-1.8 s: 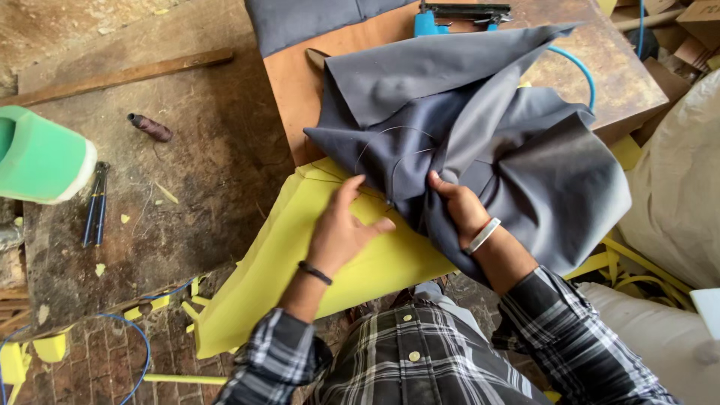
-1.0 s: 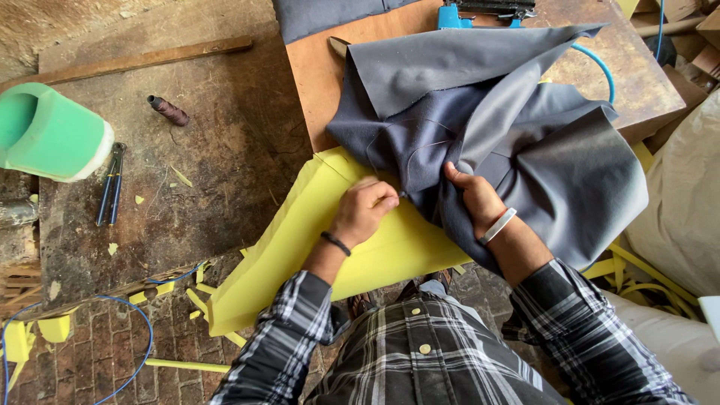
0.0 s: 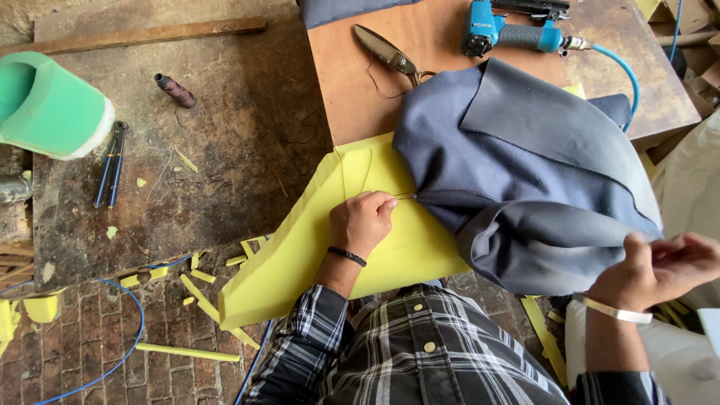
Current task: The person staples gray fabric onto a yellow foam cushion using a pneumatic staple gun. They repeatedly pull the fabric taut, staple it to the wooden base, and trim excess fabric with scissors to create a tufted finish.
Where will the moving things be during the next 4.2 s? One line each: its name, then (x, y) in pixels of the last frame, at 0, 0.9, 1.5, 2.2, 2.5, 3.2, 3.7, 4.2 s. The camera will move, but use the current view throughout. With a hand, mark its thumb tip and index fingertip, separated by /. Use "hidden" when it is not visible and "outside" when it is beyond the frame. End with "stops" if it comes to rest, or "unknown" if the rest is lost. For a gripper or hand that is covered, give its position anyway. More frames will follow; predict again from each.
gray upholstery fabric: (523, 169) (525, 179) (551, 170) (485, 162) stops
blue pneumatic staple gun: (509, 28) (509, 28) (509, 28) (500, 13) (470, 16) (409, 140) (395, 156) (394, 155)
dark tufting thread: (396, 199) (400, 201) (405, 198) (372, 205) (356, 195) (368, 173) (378, 177) (378, 174)
left hand: (393, 199)/(389, 201) (397, 201)/(394, 195) (402, 199)/(399, 198) (370, 203)/(368, 203) (352, 193)/(349, 194) (359, 172)/(361, 173) (370, 176)/(370, 178) (368, 172)/(372, 175)
right hand: (636, 233)/(681, 235) (593, 222)/(596, 200) (434, 207)/(433, 193) (475, 69)/(489, 10) (467, 50)/(468, 2) (446, 159)/(468, 151) (451, 173)/(461, 162) (447, 166)/(463, 158)

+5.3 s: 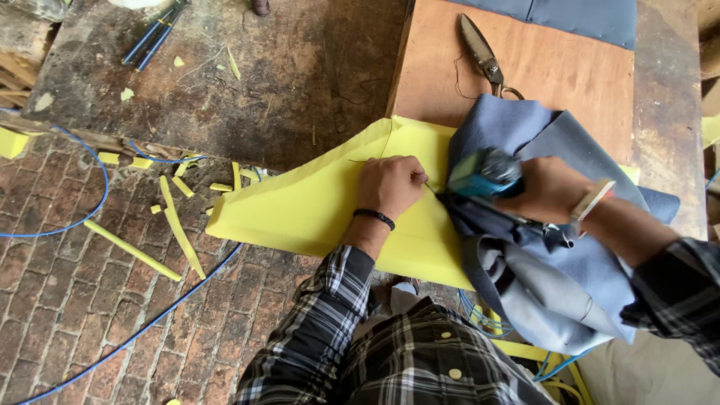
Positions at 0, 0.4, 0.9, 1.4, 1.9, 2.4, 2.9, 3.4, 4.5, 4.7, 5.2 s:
gray upholstery fabric: (551, 225) (551, 225) (551, 225) (551, 225) (551, 225) (551, 225) (551, 225) (551, 225) (551, 225) (551, 225) (568, 258)
blue pneumatic staple gun: (504, 186) (570, 63) (593, 102) stops
large brass-handled scissors: (492, 72) (492, 72) (486, 55) (531, 53) (443, 307) (426, 300) (425, 295) (445, 281) (518, 36) (525, 75) (525, 75)
dark tufting thread: (426, 183) (409, 179) (396, 176) (423, 185) (434, 203) (438, 216) (438, 214) (418, 194) (315, 126) (400, 95) (395, 83)
left hand: (419, 174)/(419, 178) (407, 172)/(400, 176) (395, 169)/(389, 170) (425, 181)/(418, 180) (438, 195)/(425, 198) (438, 209)/(428, 208) (439, 211)/(428, 208) (420, 188)/(415, 190) (311, 133)/(310, 120) (403, 101)/(398, 95) (386, 77)/(378, 80)
right hand: (501, 202)/(526, 196) (548, 93)/(560, 70) (461, 90)/(465, 87) (516, 76)/(512, 73) (436, 340)/(418, 361) (436, 328)/(404, 344) (419, 315)/(402, 341) (440, 310)/(432, 337) (494, 82)/(504, 75) (537, 168)/(549, 155) (551, 318)/(580, 301)

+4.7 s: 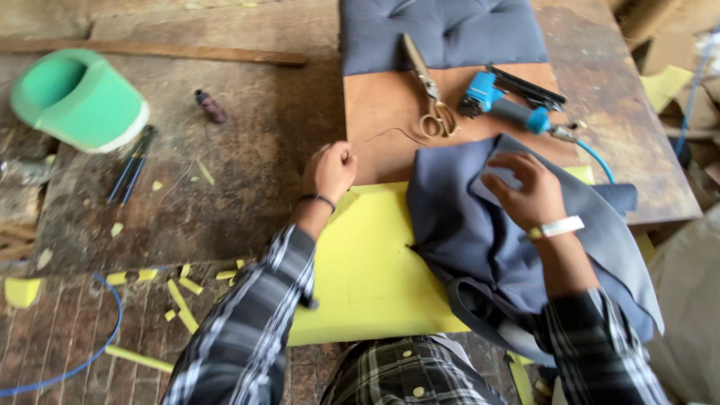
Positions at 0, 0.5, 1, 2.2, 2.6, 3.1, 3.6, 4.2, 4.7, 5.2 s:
gray upholstery fabric: (512, 242) (540, 263) (538, 278) (493, 266) (432, 270) (398, 306) (421, 275) (421, 251) (423, 262) (464, 258)
dark tufting thread: hidden hidden hidden (279, 280) hidden hidden hidden hidden hidden (340, 292)
left hand: (354, 156)/(349, 152) (334, 141)/(329, 144) (481, 310)/(479, 275) (267, 283)/(270, 287) (229, 266)/(226, 253) (204, 292)/(204, 278) (217, 300)/(212, 287) (203, 293)/(180, 284) (191, 313)/(192, 293) (370, 170)/(363, 120)
right hand: (486, 181)/(493, 166) (552, 314)/(572, 290) (509, 295)/(516, 290) (432, 282)/(446, 239) (324, 352)/(312, 312) (429, 379)/(414, 356) (442, 296)/(438, 278) (387, 159)/(393, 151) (384, 315)/(381, 277) (386, 291)/(398, 284)

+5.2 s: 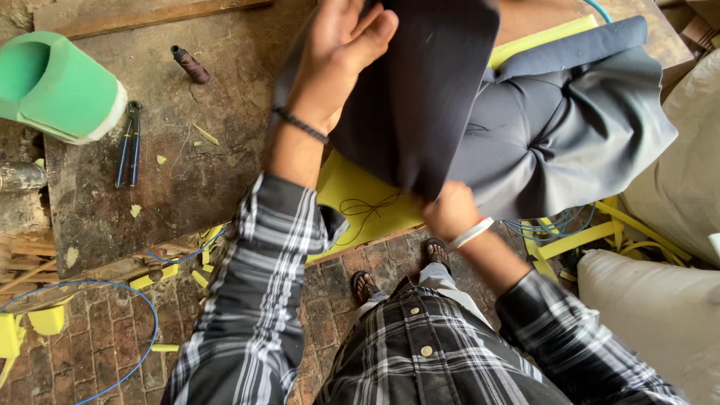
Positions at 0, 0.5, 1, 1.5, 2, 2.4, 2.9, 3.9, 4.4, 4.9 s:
gray upholstery fabric: (489, 113) (484, 118) (481, 122) (481, 118) (478, 118) stops
blue pneumatic staple gun: outside outside outside outside outside outside outside (406, 133) (401, 140) (405, 128)
dark tufting thread: (366, 209) (337, 224) (374, 214) (379, 210) (388, 198) (379, 198) (369, 195) (379, 177) (370, 180) (370, 182)
left hand: (382, 28)/outside (396, 192)/(389, 195) (367, 203)/(373, 222) (373, 194)/(382, 210) (391, 196)/(383, 189) (383, 195)/(373, 193) (372, 196)/(362, 193) (372, 175)/(371, 174) (352, 168)/(362, 163) (351, 169)/(354, 161)
right hand: (410, 195)/(420, 188) (431, 152)/(425, 165) (417, 169)/(412, 175) (404, 201)/(388, 191) (399, 193)/(395, 184) (397, 145)/(398, 139) outside (422, 148)/(426, 129) (423, 152)/(429, 135) (419, 139)/(428, 127)

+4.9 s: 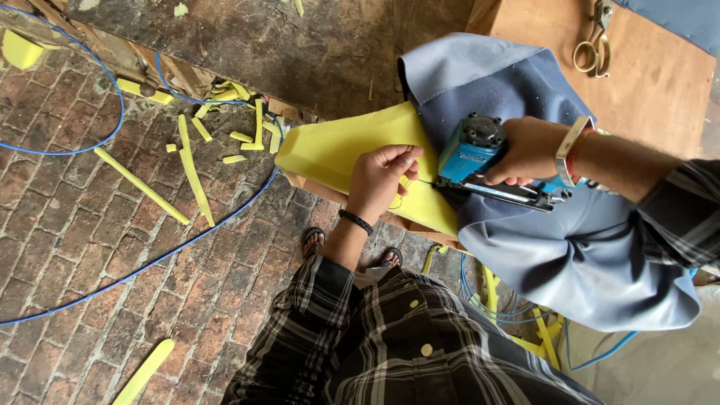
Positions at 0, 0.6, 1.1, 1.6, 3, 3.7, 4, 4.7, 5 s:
gray upholstery fabric: (551, 202) (551, 202) (551, 202) (551, 202) (551, 202) (551, 202) (551, 202) (540, 189) (508, 194)
blue pneumatic staple gun: (493, 163) (477, 170) (518, 171) (620, 119) (651, 161) stops
large brass-handled scissors: (600, 23) (600, 23) (600, 23) (600, 23) (460, 285) (417, 273) (442, 298) (628, 19) outside
dark tufting thread: (414, 180) (410, 177) (405, 169) (391, 176) (431, 176) (419, 202) hidden hidden hidden
left hand: (412, 156)/(419, 151) (406, 153)/(416, 150) (393, 153)/(403, 149) (375, 156)/(382, 150) (428, 148)/(435, 161) (418, 174)/(421, 192) (344, 219)/(322, 233) (564, 217)/(571, 151) (414, 122)/(419, 109)
right hand: (490, 180)/(505, 177) (484, 192)/(495, 183) (503, 202)/(521, 183) (598, 145)/(627, 117) (461, 326)/(450, 341) (418, 300)/(409, 325) (431, 341)/(431, 350) (601, 45)/(589, 62) (570, 11)/(566, 31)

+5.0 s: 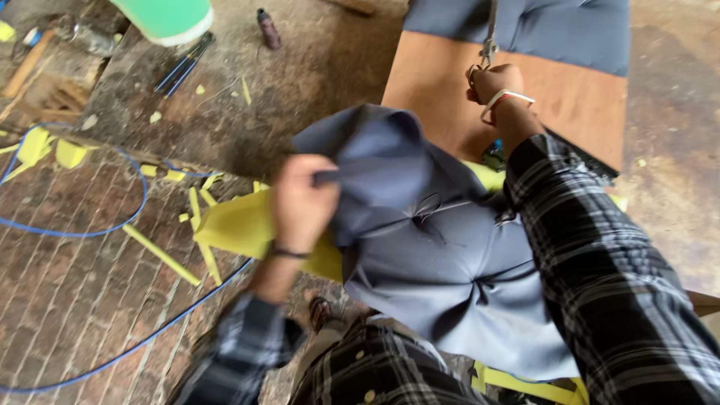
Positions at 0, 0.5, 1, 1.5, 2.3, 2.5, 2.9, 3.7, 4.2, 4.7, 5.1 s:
gray upholstery fabric: (433, 236) (419, 242) (433, 270) (435, 266) (461, 286) (462, 288) (468, 300) (465, 281) (442, 269) stops
blue pneumatic staple gun: (501, 155) (501, 155) (501, 155) (501, 155) (501, 155) (501, 155) (501, 155) (501, 155) (501, 155) (581, 193) outside
large brass-handled scissors: (488, 51) (494, 100) stops
left hand: (324, 185)/(323, 175) (163, 272)/(122, 270) (323, 287)/(334, 287) (348, 327)/(357, 321) (468, 307)/(481, 308) (456, 326)/(468, 328) (452, 333)/(465, 336) (456, 329)/(505, 299) (459, 315)/(504, 280) (462, 315)/(507, 283) (465, 318)/(511, 287)
right hand: (467, 64)/(471, 80) (492, 161)/(482, 161) (451, 351)/(439, 345) (469, 351)/(473, 344) (480, 349)/(472, 342) (456, 350)/(455, 343) (471, 351)/(475, 344) (455, 310)/(463, 303) (450, 361)/(457, 376) (503, 164)/(536, 120) (587, 244)/(621, 231)

